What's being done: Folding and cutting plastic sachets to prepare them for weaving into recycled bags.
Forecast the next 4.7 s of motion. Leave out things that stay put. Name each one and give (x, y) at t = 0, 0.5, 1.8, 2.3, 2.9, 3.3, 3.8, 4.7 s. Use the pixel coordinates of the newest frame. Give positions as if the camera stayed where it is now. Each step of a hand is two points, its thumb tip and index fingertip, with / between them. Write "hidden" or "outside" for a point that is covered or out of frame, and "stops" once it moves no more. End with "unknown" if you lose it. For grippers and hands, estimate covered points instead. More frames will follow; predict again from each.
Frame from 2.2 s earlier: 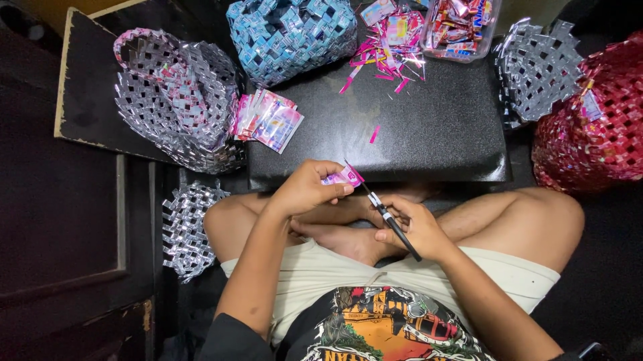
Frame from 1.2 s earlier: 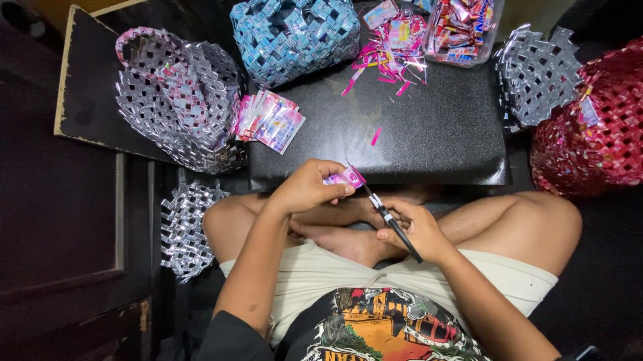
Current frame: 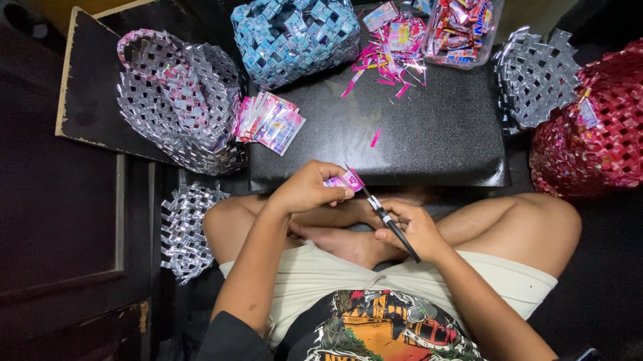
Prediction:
black and white scissors: (379, 208) (381, 205) (420, 165) (468, 127) (462, 125) stops
small pink sachet with silver lining: (345, 182) (347, 178) (350, 160) (348, 167) (366, 186) (380, 184) (381, 213) (365, 181)
left hand: (347, 196)/(352, 187) (351, 192)/(355, 185) (358, 172)/(359, 162) (362, 179)/(358, 177) (377, 200)/(374, 191) (378, 193)/(370, 194) (362, 216)/(365, 215) (359, 167)/(365, 172)
right hand: (374, 233)/(374, 214) (375, 228)/(376, 209) (403, 186)/(424, 164) (459, 155)/(478, 141) (384, 187)/(382, 188) (390, 188)/(385, 166) (399, 219)/(393, 209) (362, 191)/(366, 189)

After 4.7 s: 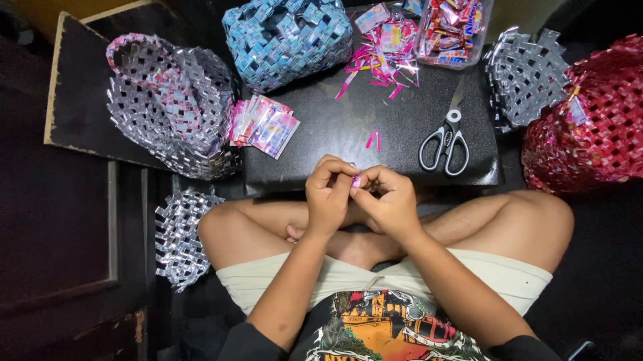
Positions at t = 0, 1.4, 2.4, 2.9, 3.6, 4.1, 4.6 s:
left hand: (351, 169)/(356, 174) (358, 190)/(350, 195) (348, 182)/(350, 198) (348, 183)/(340, 197) (360, 185)/(353, 205) (375, 195)/(359, 211) (366, 187)/(354, 181)
right hand: (354, 193)/(358, 191) (366, 186)/(369, 178) (371, 186)/(368, 183) (365, 179)/(361, 176) (373, 188)/(373, 175) (373, 182)/(385, 185) (373, 184)/(377, 174)

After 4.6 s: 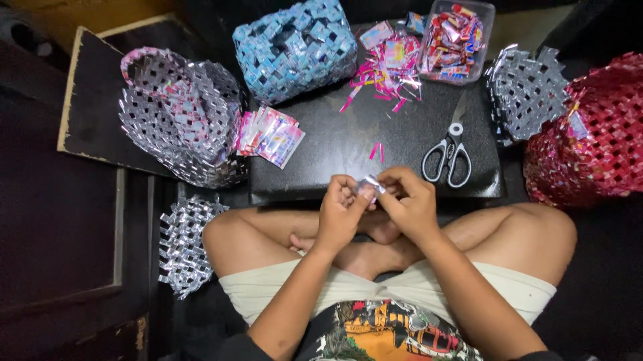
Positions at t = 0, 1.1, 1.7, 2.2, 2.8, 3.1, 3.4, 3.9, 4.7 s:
black and white scissors: (454, 138) (454, 138) (454, 138) (454, 138) (454, 138) (454, 138) (454, 138) (456, 136) (399, 201)
small pink sachet with silver lining: (370, 188) (364, 171) (359, 173) (456, 119) hidden hidden hidden hidden hidden
pink and white Klin sachet: (281, 143) (281, 143) (281, 143) (281, 143) (273, 131) (312, 164) (360, 173) (357, 165) (351, 149)
left hand: (369, 194)/(357, 187) (349, 180)/(343, 178) (351, 177)/(352, 169) (311, 160)/(299, 152) (273, 156)/(252, 148) (294, 175)/(302, 166) (331, 170)/(338, 160) (362, 168)/(345, 151) (361, 154)/(342, 140)
right hand: (376, 191)/(380, 181) (371, 175)/(380, 181) (363, 184)/(364, 182) (453, 132)/(459, 139) (523, 111)/(532, 99) (449, 135)/(443, 132) (381, 167)/(380, 163) (439, 163)/(462, 138) (390, 222)/(386, 198)

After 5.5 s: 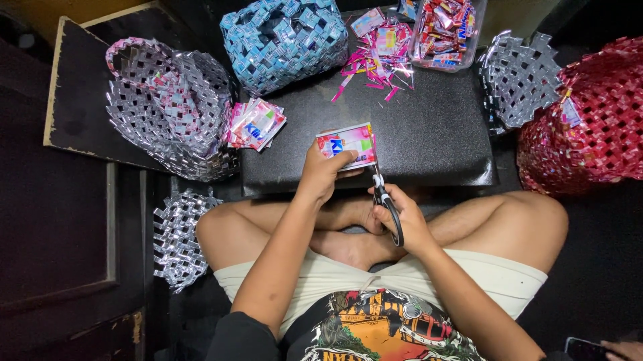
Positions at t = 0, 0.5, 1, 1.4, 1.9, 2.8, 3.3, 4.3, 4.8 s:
black and white scissors: (380, 188) (380, 187) (378, 185) (379, 183) (396, 179) (394, 168) (374, 188) (373, 183) (374, 179)
left hand: (359, 152)/(342, 140) (362, 157)/(345, 142) (360, 155)/(344, 138) (366, 160)/(349, 143) (351, 163)/(335, 143) (345, 163)/(341, 156) (346, 157)/(335, 144) (347, 161)/(339, 147) (350, 167)/(342, 153)
right hand: (372, 208)/(370, 192) (371, 204)/(371, 190) (369, 204)/(371, 190) (369, 200)/(371, 187) (379, 196)/(385, 181) (367, 191)/(384, 171) (364, 206)/(367, 189) (362, 198)/(364, 188) (362, 191)/(364, 183)

